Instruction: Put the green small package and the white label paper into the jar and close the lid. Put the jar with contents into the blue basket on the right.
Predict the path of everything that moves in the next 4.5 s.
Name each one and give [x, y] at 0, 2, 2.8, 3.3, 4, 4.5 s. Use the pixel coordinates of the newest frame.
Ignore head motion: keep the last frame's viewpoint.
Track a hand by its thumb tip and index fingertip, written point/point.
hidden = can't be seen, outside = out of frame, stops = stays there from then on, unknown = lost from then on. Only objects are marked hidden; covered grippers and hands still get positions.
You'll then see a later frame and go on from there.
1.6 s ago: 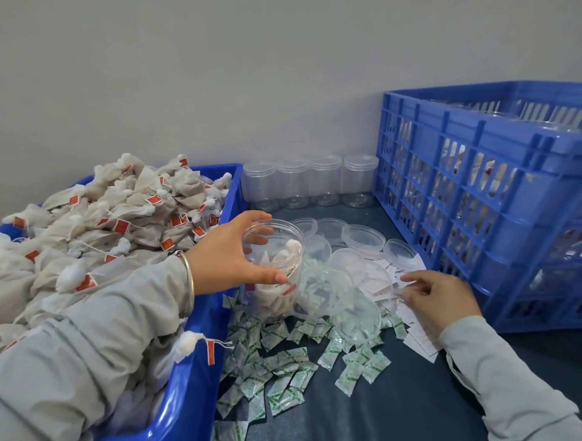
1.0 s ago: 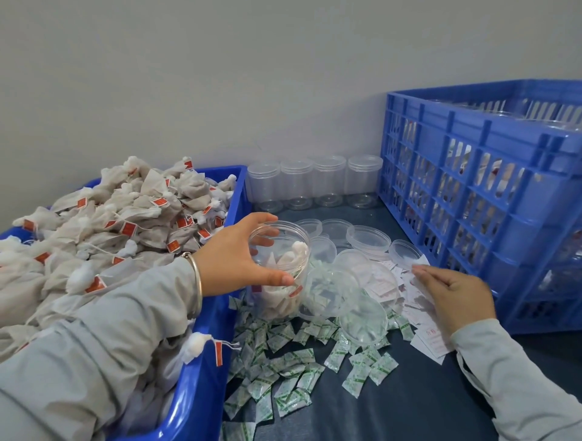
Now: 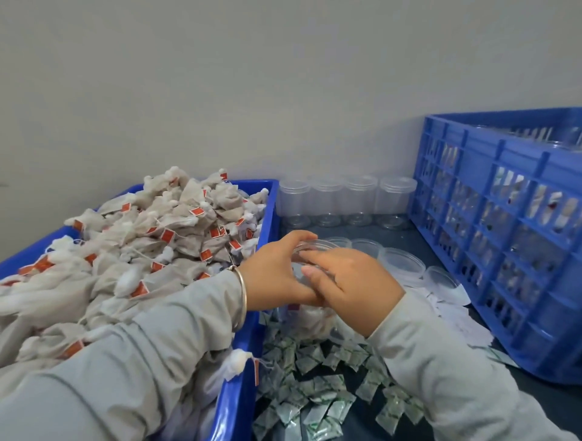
clear plastic jar with tea bags: [311, 289] hidden hidden [542, 171] hidden hidden

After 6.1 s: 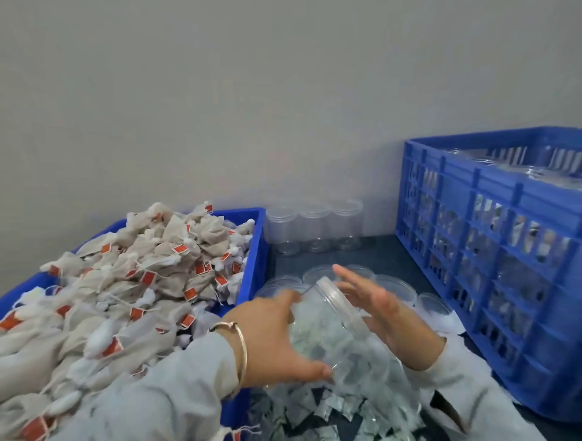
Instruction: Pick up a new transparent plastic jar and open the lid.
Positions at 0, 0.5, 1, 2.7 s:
clear plastic jar: [323, 329] [326, 337] [329, 347] [297, 325]
clear plastic jar lid: [343, 306] [346, 294] [350, 281] [348, 307]

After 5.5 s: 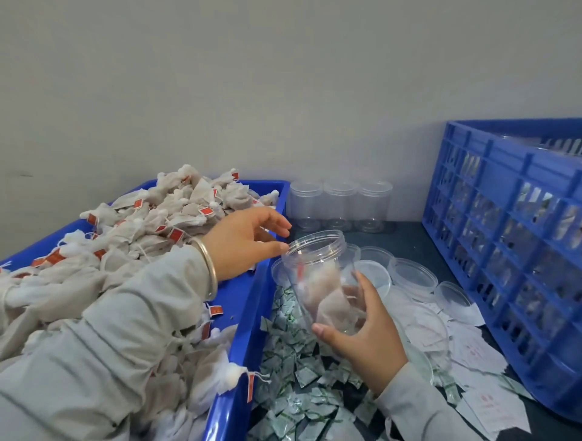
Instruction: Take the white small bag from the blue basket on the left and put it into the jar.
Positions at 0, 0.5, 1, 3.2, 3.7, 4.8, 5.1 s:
clear plastic jar: [326, 286] [343, 275] [349, 277] [335, 278] [323, 289] [338, 277] [354, 274]
white tea bag with red tag: [329, 296] [343, 289] [351, 291] [332, 300] [323, 311] [330, 300] [342, 294]
white tea bag with red tag: hidden hidden [353, 231] [352, 297] [342, 307] [357, 298] [367, 290]
white tea bag with red tag: hidden hidden hidden hidden [294, 213] [322, 248] [333, 238]
right hand: [308, 332]/[347, 268] [324, 313]/[363, 261] [329, 306]/[362, 261] [312, 330]/[352, 266] [306, 340]/[344, 271] [326, 330]/[359, 263] [332, 320]/[366, 266]

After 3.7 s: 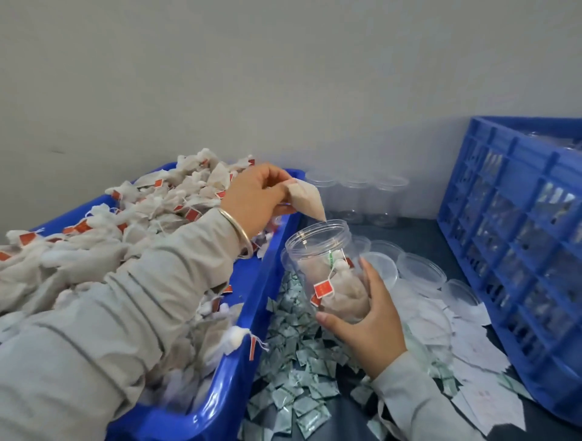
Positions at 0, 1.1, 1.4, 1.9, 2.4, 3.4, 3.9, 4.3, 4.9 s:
clear plastic jar: [329, 275] [344, 262] [360, 262] [363, 262] [372, 260] [368, 258] [322, 256] [304, 240] [320, 265]
white tea bag with red tag: [327, 296] [335, 284] [347, 280] [351, 278] [358, 276] [355, 278] [311, 284] [297, 268] hidden
white tea bag with red tag: [346, 293] [361, 284] [372, 278] [376, 277] [384, 276] [380, 278] [334, 279] [316, 263] hidden
white tea bag with red tag: [306, 198] [331, 235] [343, 226] [351, 224] [359, 221] [369, 242] [336, 243] [315, 225] [332, 257]
white tea bag with red tag: hidden hidden [257, 270] [251, 270] [249, 278] [229, 268] hidden hidden hidden
left hand: [290, 187]/[295, 184] [302, 249]/[308, 248] [291, 230]/[294, 239] [285, 221]/[297, 230] [279, 225]/[285, 233] [253, 214]/[244, 226] [340, 249]/[323, 198] [320, 225]/[293, 185] [345, 278]/[322, 215]
right hand: [309, 321]/[350, 259] [329, 311]/[366, 252] [335, 303]/[373, 255] [342, 298]/[378, 253] [342, 293]/[386, 251] [334, 295]/[381, 248] [318, 299]/[340, 249] [311, 347]/[302, 337] [385, 209]/[380, 193]

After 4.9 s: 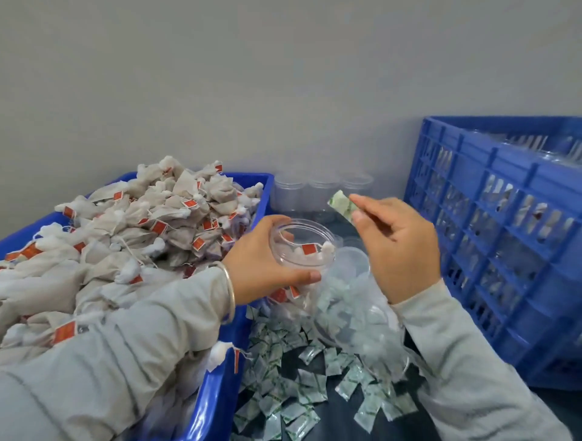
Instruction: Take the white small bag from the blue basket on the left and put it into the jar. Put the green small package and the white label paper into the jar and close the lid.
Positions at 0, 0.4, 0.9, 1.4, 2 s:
clear plastic jar: [298, 268] [310, 274] [321, 286] [322, 292] [327, 299]
white tea bag with red tag: [309, 259] [324, 265] [335, 279] [338, 284] [344, 291]
small green packet: [343, 206] [303, 255] [313, 271] [317, 278] [322, 283]
white label paper: hidden hidden hidden [438, 346] [404, 249]
left hand: [323, 278]/[295, 218] [340, 285]/[308, 221] [349, 302]/[317, 227] [345, 305]/[323, 230] [351, 318]/[331, 238]
right hand: [355, 208]/[350, 194] [440, 279]/[420, 272] [432, 332]/[437, 334] [429, 338]/[444, 348] [415, 246]/[415, 241]

